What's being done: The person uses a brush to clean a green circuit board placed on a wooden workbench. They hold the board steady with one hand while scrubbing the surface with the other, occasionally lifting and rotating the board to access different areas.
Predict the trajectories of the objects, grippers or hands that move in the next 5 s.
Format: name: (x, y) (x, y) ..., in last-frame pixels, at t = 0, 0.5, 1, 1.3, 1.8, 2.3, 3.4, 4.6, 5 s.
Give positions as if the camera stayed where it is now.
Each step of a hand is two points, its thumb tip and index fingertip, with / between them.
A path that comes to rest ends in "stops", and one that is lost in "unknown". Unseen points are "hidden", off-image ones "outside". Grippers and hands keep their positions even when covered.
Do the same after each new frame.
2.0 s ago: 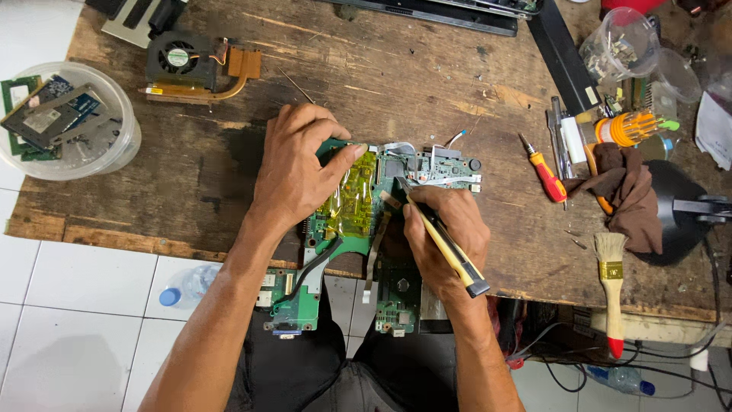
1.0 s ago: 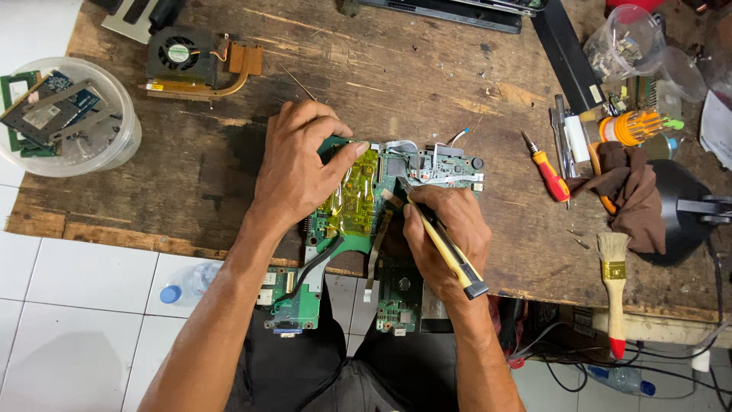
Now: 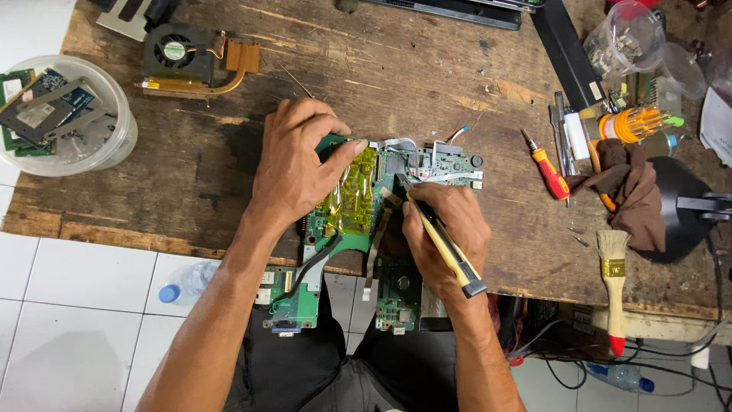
green laptop motherboard: (376, 224) (376, 223) (376, 222) (377, 225) (380, 223) (379, 225) (353, 201) (353, 238) (389, 215)
yellow and black utility knife: (444, 238) (448, 237) (462, 230) (506, 227) (524, 221) (516, 193) (512, 261) (449, 387) (526, 383)
left hand: (364, 146)/(349, 141) (363, 148)/(348, 142) (364, 146)/(349, 141) (361, 147)/(345, 126) (298, 322)/(290, 298) (298, 328)/(296, 306) (276, 176)/(241, 158) (209, 277)/(218, 282) (292, 295)/(289, 303)
right hand: (411, 201)/(411, 194) (415, 198)/(413, 194) (424, 195)/(426, 187) (469, 189)/(466, 171) (494, 194)/(498, 168) (490, 165)/(490, 141) (485, 212)/(488, 188) (412, 359)/(405, 330) (490, 327)/(477, 302)

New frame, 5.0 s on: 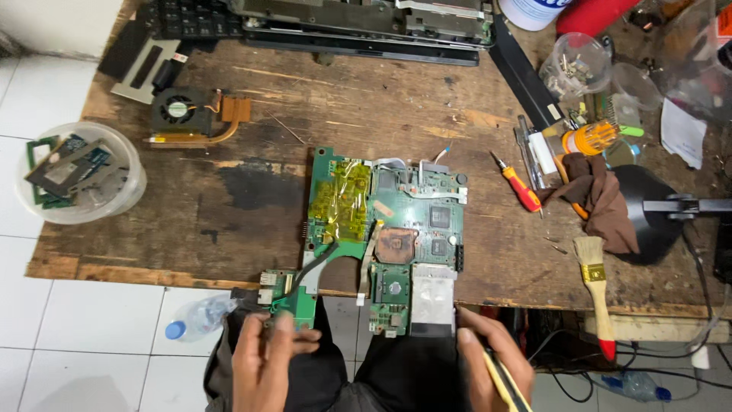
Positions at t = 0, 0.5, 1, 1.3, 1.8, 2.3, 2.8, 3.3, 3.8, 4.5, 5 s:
yellow and black utility knife: (503, 382) (518, 275) (453, 219) (452, 218) (456, 220) (457, 223) (458, 240) (444, 237) stops
left hand: (287, 317)/(285, 326) (335, 197)/(323, 156) (358, 192)/(338, 157) stops
right hand: (466, 332)/(456, 310) (467, 240)/(463, 215) (406, 202)/(413, 195) (405, 197)/(412, 192) (410, 200)/(416, 193) (413, 199)/(421, 186) (417, 206)/(416, 194) (412, 212)/(412, 205) stops

